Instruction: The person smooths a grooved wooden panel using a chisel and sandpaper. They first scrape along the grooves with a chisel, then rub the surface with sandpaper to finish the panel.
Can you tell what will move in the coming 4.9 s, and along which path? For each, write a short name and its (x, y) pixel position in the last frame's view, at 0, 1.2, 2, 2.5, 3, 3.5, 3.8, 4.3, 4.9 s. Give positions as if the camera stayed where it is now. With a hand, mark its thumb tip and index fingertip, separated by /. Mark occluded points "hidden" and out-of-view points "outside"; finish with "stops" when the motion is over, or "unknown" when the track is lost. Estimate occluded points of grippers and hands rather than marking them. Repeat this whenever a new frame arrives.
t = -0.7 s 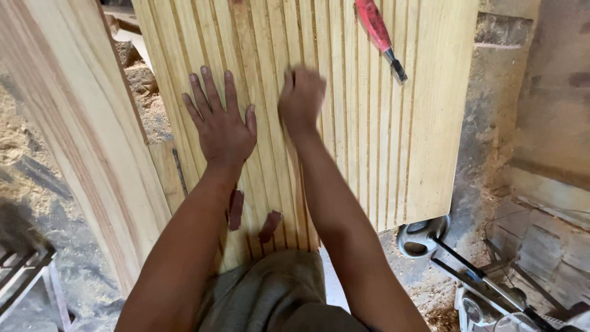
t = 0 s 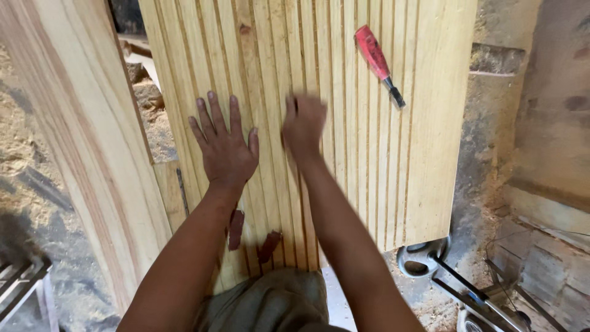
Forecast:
small folded piece of sandpaper: (294, 101) (296, 102) (289, 108) (287, 101) (288, 102) (287, 85) (291, 116) (291, 95) (287, 76)
right hand: (289, 100)/(291, 101) (293, 103)/(294, 105) (288, 108)/(286, 105) (286, 103)/(284, 103) (286, 104)/(286, 107) (285, 85)/(284, 87) (289, 114)/(290, 115) (289, 93)/(289, 93) (284, 71)/(283, 70)

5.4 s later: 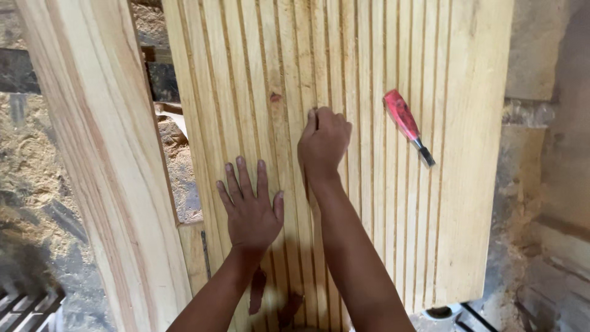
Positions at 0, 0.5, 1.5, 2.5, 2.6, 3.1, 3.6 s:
small folded piece of sandpaper: (315, 113) (321, 115) (318, 107) (323, 154) (328, 208) (356, 279) (342, 292)
left hand: (279, 191)/(258, 161) (281, 192)/(261, 162) (282, 192)/(263, 162) (287, 188)/(268, 159) (286, 188)/(267, 161) (262, 293)/(250, 275) (243, 309)/(225, 297)
right hand: (311, 109)/(312, 109) (316, 113)/(317, 118) (316, 113)/(316, 115) (322, 159)/(322, 158) (323, 206)/(323, 211) (348, 277)/(348, 277) (331, 292)/(336, 289)

